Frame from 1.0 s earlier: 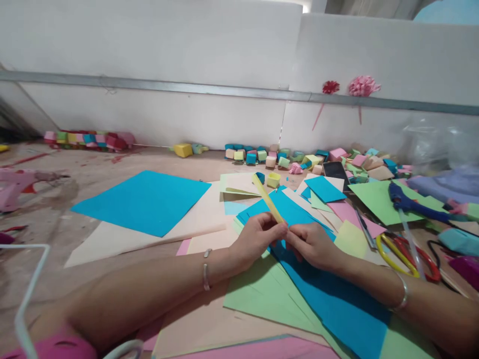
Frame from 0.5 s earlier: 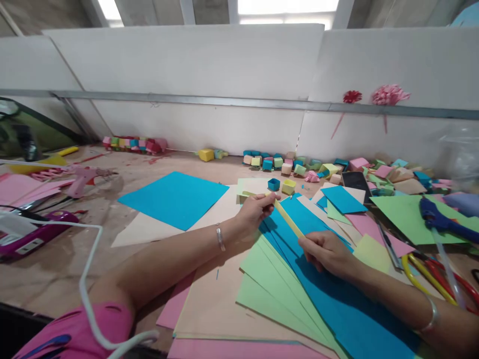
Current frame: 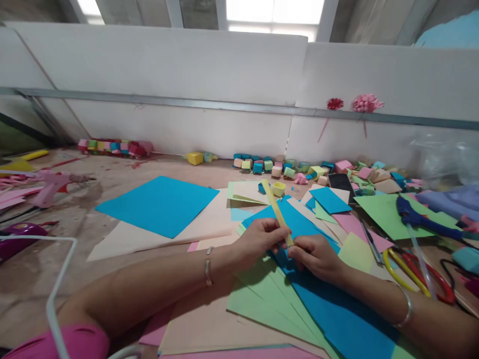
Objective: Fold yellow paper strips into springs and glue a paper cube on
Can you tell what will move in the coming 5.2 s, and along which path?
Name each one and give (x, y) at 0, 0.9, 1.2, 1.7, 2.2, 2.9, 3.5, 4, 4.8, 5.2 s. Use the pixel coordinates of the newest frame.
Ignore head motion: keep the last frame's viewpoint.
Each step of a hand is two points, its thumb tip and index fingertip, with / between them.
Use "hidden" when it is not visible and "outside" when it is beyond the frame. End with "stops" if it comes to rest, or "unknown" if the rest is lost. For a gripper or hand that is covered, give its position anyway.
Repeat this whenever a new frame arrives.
yellow paper strip (folded spring): (278, 212) (278, 214) (278, 213) (282, 212) (280, 214) (284, 206) (289, 207) (289, 211) (291, 215) (289, 209)
left hand: (293, 230)/(289, 238) (294, 240)/(289, 239) (294, 240)/(290, 239) (292, 241)/(290, 241) (291, 249)/(292, 238) (291, 243)/(285, 239) (294, 243)/(283, 229) (293, 247)/(287, 242) (292, 249)/(285, 251) (293, 241)/(287, 242)
right hand: (288, 246)/(296, 263) (295, 243)/(290, 247) (294, 244)/(291, 246) (295, 243)/(295, 248) (294, 241)/(296, 245) (293, 235)/(295, 235) (291, 239)/(294, 238) (294, 241)/(297, 241) (289, 242)/(292, 241) (290, 238)/(294, 235)

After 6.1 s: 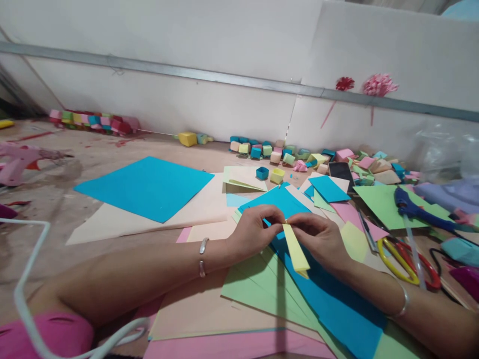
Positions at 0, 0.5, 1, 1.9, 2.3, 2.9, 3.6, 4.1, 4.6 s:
yellow paper strip (folded spring): (296, 249) (300, 227) (290, 205) (311, 220) (314, 216) (312, 205) (306, 202) (301, 200) (298, 202)
left hand: (280, 226)/(285, 228) (287, 228)/(286, 229) (286, 228)/(282, 227) (289, 230)/(288, 229) (286, 225)/(288, 226) (287, 228)/(287, 227) stops
right hand: (289, 228)/(289, 225) (291, 228)/(290, 226) (287, 229)/(288, 228) (289, 228)/(293, 225) (289, 227)/(286, 225) (291, 225)/(288, 226) (289, 226)/(287, 227) (292, 226)/(295, 235) (292, 228)/(293, 237)

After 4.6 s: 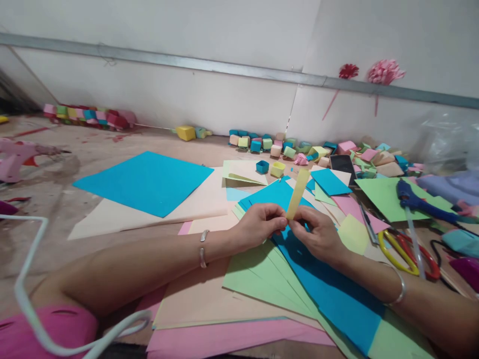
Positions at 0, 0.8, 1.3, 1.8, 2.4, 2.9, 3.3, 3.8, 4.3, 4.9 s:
yellow paper strip (folded spring): (298, 194) (296, 211) (289, 233) (284, 250) (285, 252) (287, 255) (284, 243) (296, 204) (291, 198) (293, 202)
left hand: (291, 222)/(286, 227) (289, 223)/(284, 220) (291, 223)/(285, 219) (290, 223)/(286, 221) (295, 224)/(287, 223) (297, 225)/(289, 226) (291, 212)/(283, 217) (291, 214)/(285, 219) (294, 217)/(287, 220) (291, 223)/(286, 222)
right hand: (292, 221)/(293, 229) (291, 222)/(292, 221) (294, 224)/(291, 227) (294, 224)/(292, 226) (291, 222)/(293, 227) (292, 222)/(296, 229) (296, 220)/(286, 222) (291, 218)/(290, 220) (290, 216)/(296, 216) (288, 220)/(291, 218)

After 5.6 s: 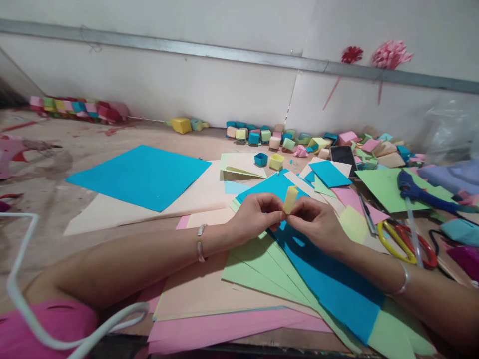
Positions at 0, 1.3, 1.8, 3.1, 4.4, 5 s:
yellow paper strip (folded spring): (290, 200) (294, 228) (286, 228) (284, 239) (294, 202) (291, 202)
right hand: (288, 217)/(291, 220) (296, 211)/(293, 215) (289, 214)/(291, 211) (290, 218)/(295, 225) (289, 211)/(292, 212) (289, 212)/(291, 209)

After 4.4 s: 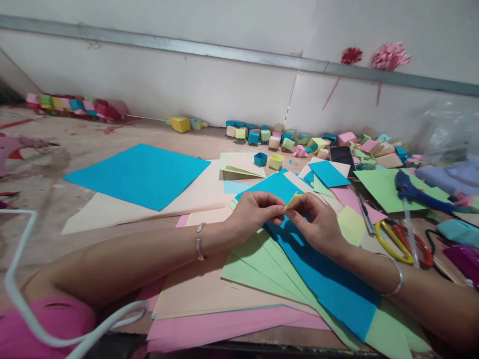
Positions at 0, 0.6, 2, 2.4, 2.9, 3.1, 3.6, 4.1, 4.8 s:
yellow paper strip (folded spring): (293, 201) (291, 201) (288, 216) (285, 224) (284, 227) (285, 231) (285, 212) (288, 206) (285, 208)
left hand: (292, 209)/(286, 210) (291, 216)/(286, 212) (292, 218)/(287, 215) (290, 217)/(286, 214) (293, 217)/(288, 217) (294, 222)/(287, 221) (289, 208)/(281, 211) (291, 208)/(286, 211) (291, 217)/(285, 214)
right hand: (288, 210)/(291, 212) (288, 211)/(290, 209) (291, 216)/(292, 216) (291, 214)/(290, 216) (291, 216)/(293, 214) (292, 220)/(291, 221) (290, 214)/(287, 217) (288, 209)/(294, 208) (286, 214)/(292, 216)

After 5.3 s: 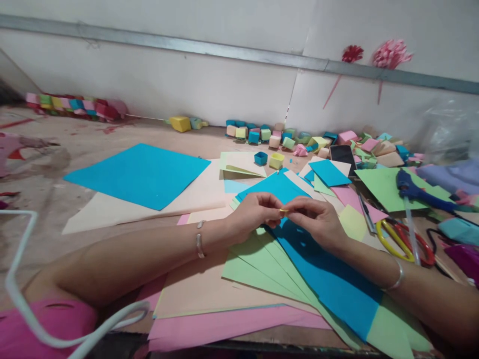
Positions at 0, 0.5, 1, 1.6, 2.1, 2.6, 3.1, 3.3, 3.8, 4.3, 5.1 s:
yellow paper strip (folded spring): (284, 211) (285, 213) (286, 210) (289, 216) (291, 228) (286, 220) (289, 225) (288, 221) (264, 175) (239, 179) (239, 179)
left hand: (289, 217)/(284, 213) (287, 217)/(284, 212) (291, 217)/(286, 212) (295, 225)/(287, 219) (299, 227)/(288, 230) (296, 224)/(285, 224) (295, 232)/(284, 229) (293, 222)/(283, 222) (268, 174)/(264, 176) (237, 153)/(244, 158) (286, 259)/(306, 235)
right hand: (288, 215)/(285, 213) (291, 211)/(285, 215) (290, 213)/(288, 212) (295, 218)/(297, 227) (290, 226)/(295, 234) (285, 221)/(293, 230) (288, 226)/(292, 237) (286, 220)/(292, 232) (278, 277)/(293, 279) (281, 281)/(293, 286) (344, 225)/(333, 222)

